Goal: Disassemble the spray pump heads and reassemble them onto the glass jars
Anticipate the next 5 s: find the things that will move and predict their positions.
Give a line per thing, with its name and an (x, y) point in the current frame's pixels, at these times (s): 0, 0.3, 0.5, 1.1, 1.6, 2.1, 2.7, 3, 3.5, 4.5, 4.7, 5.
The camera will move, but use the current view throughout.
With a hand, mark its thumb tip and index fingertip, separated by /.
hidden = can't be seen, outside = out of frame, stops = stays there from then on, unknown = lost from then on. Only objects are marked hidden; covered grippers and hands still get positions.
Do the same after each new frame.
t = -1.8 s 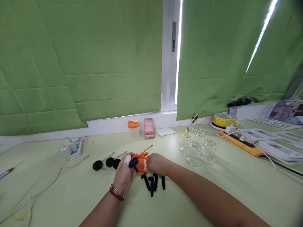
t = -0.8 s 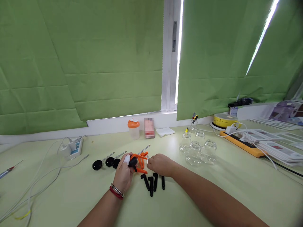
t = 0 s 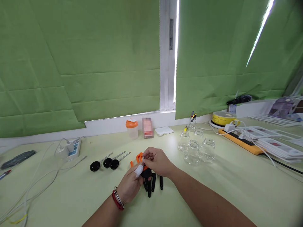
black spray pump head with orange trigger and metal tube: (146, 172) (144, 170) (144, 171) (135, 162) (134, 161) (134, 161) (135, 159) (135, 159) (134, 161) stops
black plastic nozzle lever: (161, 182) (161, 182) (161, 182) (161, 182) (168, 175) (145, 170) (146, 168) stops
left hand: (145, 165)/(149, 168) (141, 162)/(146, 162) (139, 161)/(145, 161) (134, 157)/(137, 155) (130, 157)/(135, 155) (132, 157)/(137, 155) (131, 155)/(138, 154) (133, 155)/(139, 158) (135, 157)/(140, 159) (142, 167)/(141, 160) stops
right hand: (143, 161)/(142, 159) (143, 177)/(139, 170) (146, 178)/(139, 169) (155, 166)/(160, 167) (168, 175)/(166, 173) (150, 175)/(148, 175) (149, 171)/(147, 172) (149, 170)/(148, 172) (150, 168)/(148, 170) (149, 171)/(146, 172) stops

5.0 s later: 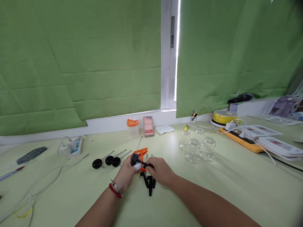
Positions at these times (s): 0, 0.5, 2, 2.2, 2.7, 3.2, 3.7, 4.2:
black spray pump head with orange trigger and metal tube: (135, 159) (135, 160) (140, 161) (140, 161) (142, 162) (142, 161) (144, 164) (143, 167)
black plastic nozzle lever: (148, 165) (145, 165) (148, 175) (148, 175) (145, 176) (150, 176) stops
left hand: (144, 164)/(142, 157) (144, 164)/(141, 158) (150, 182)/(139, 148) (150, 180)/(140, 148) (149, 179)/(144, 150) (152, 182)/(143, 149) (154, 181)/(146, 151) (152, 178)/(146, 150)
right hand: (150, 167)/(147, 168) (150, 167)/(147, 168) (143, 166)/(143, 163) (142, 166)/(144, 164) (143, 162)/(146, 165) (143, 160)/(146, 164) stops

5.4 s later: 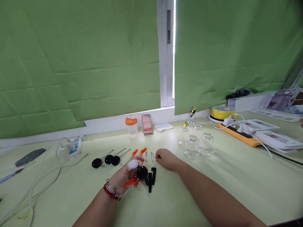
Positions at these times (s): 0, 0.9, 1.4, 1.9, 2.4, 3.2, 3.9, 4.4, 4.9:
black spray pump head with orange trigger and metal tube: (142, 173) (145, 178) (145, 178) (145, 178) (145, 179) (144, 179) stops
left hand: (139, 161)/(143, 160) (144, 165)/(148, 166) (144, 166)/(148, 167) (145, 167)/(148, 168) (145, 168)/(148, 169) (146, 167)/(148, 169) (143, 165)/(147, 167) stops
right hand: (158, 160)/(157, 161) (144, 173)/(143, 170) (145, 175)/(143, 171) (144, 179)/(145, 171) (145, 181)/(146, 173) (145, 182)/(147, 172) (144, 174)/(144, 170) (144, 173)/(143, 171) (145, 171)/(143, 172)

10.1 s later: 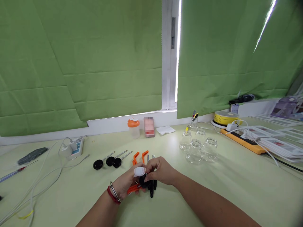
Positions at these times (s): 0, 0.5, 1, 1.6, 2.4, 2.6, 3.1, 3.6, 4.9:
left hand: (146, 170)/(148, 173) (144, 166)/(147, 170) (143, 164)/(145, 170) (142, 164)/(146, 171) (142, 163)/(146, 170) (142, 163)/(146, 170) (142, 164)/(146, 171) (142, 163)/(146, 170) (143, 166)/(144, 169)

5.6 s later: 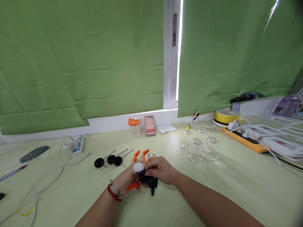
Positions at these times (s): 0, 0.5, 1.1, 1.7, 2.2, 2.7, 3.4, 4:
black spray pump head with orange trigger and metal tube: (144, 177) (144, 176) (143, 175) (143, 175) (143, 175) (143, 177) (139, 158) (141, 149)
black plastic nozzle lever: hidden hidden hidden hidden hidden hidden (146, 169) (152, 166)
left hand: (144, 164)/(146, 169) (145, 164)/(146, 169) (146, 166)/(145, 167) (146, 165)/(145, 167) (146, 165)/(145, 167) (146, 168)/(145, 168) (150, 175)/(142, 153) (151, 174)/(139, 147)
right hand: (146, 174)/(144, 172) (145, 175)/(144, 171) (146, 174)/(145, 171) (146, 174)/(145, 170) (145, 173)/(144, 169) (146, 174)/(144, 172) (146, 164)/(146, 170) (147, 160)/(149, 166)

